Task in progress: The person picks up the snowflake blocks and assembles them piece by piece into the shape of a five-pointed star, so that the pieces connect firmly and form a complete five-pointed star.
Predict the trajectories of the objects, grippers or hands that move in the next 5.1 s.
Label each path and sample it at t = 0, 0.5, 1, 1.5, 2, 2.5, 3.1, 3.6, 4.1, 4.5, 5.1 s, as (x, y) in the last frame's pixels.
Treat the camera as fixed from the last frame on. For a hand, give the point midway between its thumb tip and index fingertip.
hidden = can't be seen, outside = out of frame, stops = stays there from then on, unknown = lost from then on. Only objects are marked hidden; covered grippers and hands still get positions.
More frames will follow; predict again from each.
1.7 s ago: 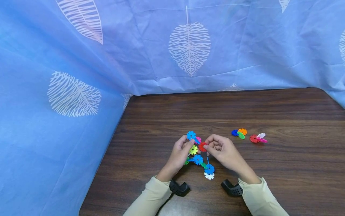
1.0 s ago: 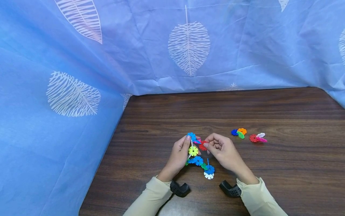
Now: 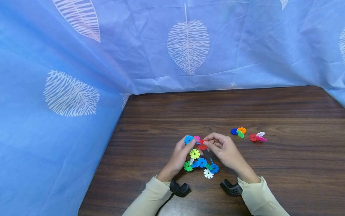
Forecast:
large multicolored snowflake block assembly: (197, 158) (198, 158) (196, 158) (196, 158) (196, 158) (195, 156) (195, 155) (195, 156) (193, 155) (194, 154) (191, 151)
red snowflake disc: (202, 144) (201, 145) (199, 143) (200, 143) (200, 143) (199, 141) (198, 141) (198, 142) (196, 141) (196, 140) (192, 136)
green, dark blue and orange block cluster: (239, 131) (239, 131) (238, 132) (238, 132) (236, 130) (220, 128) (207, 133) (207, 137) (205, 138) (205, 135) (199, 130)
left hand: (201, 142) (205, 146) (203, 145) (204, 145) (204, 144) (203, 143) (202, 143) (201, 142) (200, 142) (200, 140) (185, 136)
right hand: (208, 143) (212, 139) (246, 127) (247, 128) (247, 131) (228, 134) (215, 140) (213, 138) (211, 140) (211, 139) (209, 143)

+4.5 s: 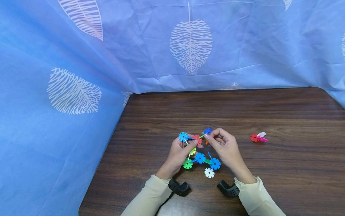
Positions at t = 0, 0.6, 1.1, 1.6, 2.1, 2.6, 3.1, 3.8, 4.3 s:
large multicolored snowflake block assembly: (195, 154) (193, 150) (197, 145) (199, 146) (201, 148) (201, 148) (201, 148) (196, 144) (197, 145)
red snowflake disc: (197, 140) (193, 136) (194, 133) (194, 137) (193, 139) (192, 137) (191, 137) (185, 134) (187, 135)
green, dark blue and orange block cluster: (206, 135) (201, 129) (200, 124) (196, 126) (196, 128) (193, 127) (192, 127) (185, 124) (187, 124)
white snowflake disc: (209, 173) (209, 173) (209, 173) (209, 173) (209, 173) (209, 173) (209, 173) (209, 170) (214, 162)
left hand: (202, 140) (187, 136) (192, 132) (195, 135) (200, 138) (201, 139) (200, 139) (194, 132) (194, 133)
right hand: (212, 138) (211, 142) (210, 144) (212, 141) (214, 141) (213, 142) (217, 137) (211, 171) (218, 160)

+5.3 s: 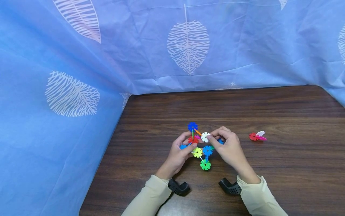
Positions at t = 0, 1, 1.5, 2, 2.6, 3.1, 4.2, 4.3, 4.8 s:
large multicolored snowflake block assembly: (202, 151) (201, 156) (203, 157) (202, 157) (204, 161) (203, 159) stops
red snowflake disc: (193, 140) (193, 147) (194, 148) (194, 147) (194, 155) (192, 154) (193, 154) (193, 154) (187, 148)
green, dark blue and orange block cluster: (194, 130) (191, 134) (192, 135) (191, 135) (188, 140) stops
white snowflake disc: (206, 137) (201, 143) (201, 142) (200, 141) (199, 144) (198, 142) stops
red, pink and white block cluster: (258, 136) (258, 136) (258, 136) (258, 136) (258, 136) (256, 136) (257, 131) (251, 128) (210, 130)
right hand: (211, 137) (207, 143) (207, 144) (206, 143) (209, 140) (262, 126) (268, 133) (260, 131) (219, 136)

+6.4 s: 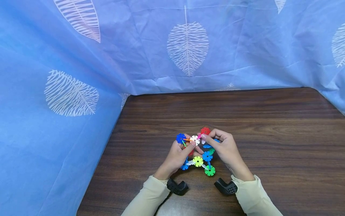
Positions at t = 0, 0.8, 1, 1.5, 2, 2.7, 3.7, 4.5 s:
large multicolored snowflake block assembly: (201, 157) (200, 158) (201, 158) (204, 158) (205, 160) (201, 154) (197, 151) (192, 146)
red snowflake disc: (191, 154) (191, 154) (191, 154) (193, 154) (194, 158) (191, 154) (187, 152) (187, 148)
green, dark blue and orange block cluster: (182, 140) (183, 140) (183, 140) (187, 142) (184, 147) (180, 144) (176, 142) (177, 141)
white snowflake disc: (195, 140) (195, 140) (196, 141) (199, 142) (198, 145) (192, 141) (189, 139) (185, 135)
red, pink and white block cluster: (204, 134) (204, 133) (204, 133) (206, 133) (203, 135) (197, 131) (193, 129) (188, 125)
left hand: (200, 142) (201, 142) (201, 142) (199, 140) (202, 139) (197, 136) (193, 134) (187, 129)
right hand: (209, 139) (208, 132) (208, 133) (209, 130) (207, 132) (214, 130) (204, 139) (201, 145)

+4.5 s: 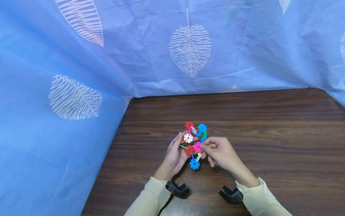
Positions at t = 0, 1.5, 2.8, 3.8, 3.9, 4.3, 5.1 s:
large multicolored snowflake block assembly: (195, 149) (200, 154) (201, 155) (203, 156) (203, 156) (204, 156) (211, 162)
red snowflake disc: (190, 151) (198, 158) (201, 161) (203, 164) (203, 164) (204, 163) (206, 170)
green, dark blue and orange block cluster: (180, 144) (187, 160) (190, 164) (192, 166) (193, 166) (193, 166) (193, 171)
white snowflake disc: (188, 138) (192, 149) (193, 152) (195, 154) (195, 154) (195, 154) (197, 159)
red, pink and white block cluster: (191, 128) (189, 137) (188, 141) (190, 142) (190, 142) (190, 142) (194, 146)
pink snowflake disc: (198, 147) (200, 147) (200, 146) (201, 146) (201, 146) (200, 144) (205, 153)
left hand: (190, 132) (201, 146) (197, 140) (200, 140) (200, 140) (200, 140) (205, 144)
right hand: (204, 148) (206, 148) (205, 147) (205, 147) (205, 147) (206, 144) (213, 146)

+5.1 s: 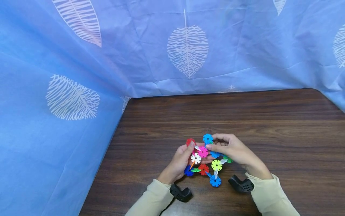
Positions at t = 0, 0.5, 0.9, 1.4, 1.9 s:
left hand: (203, 143) (207, 145) (207, 152) stops

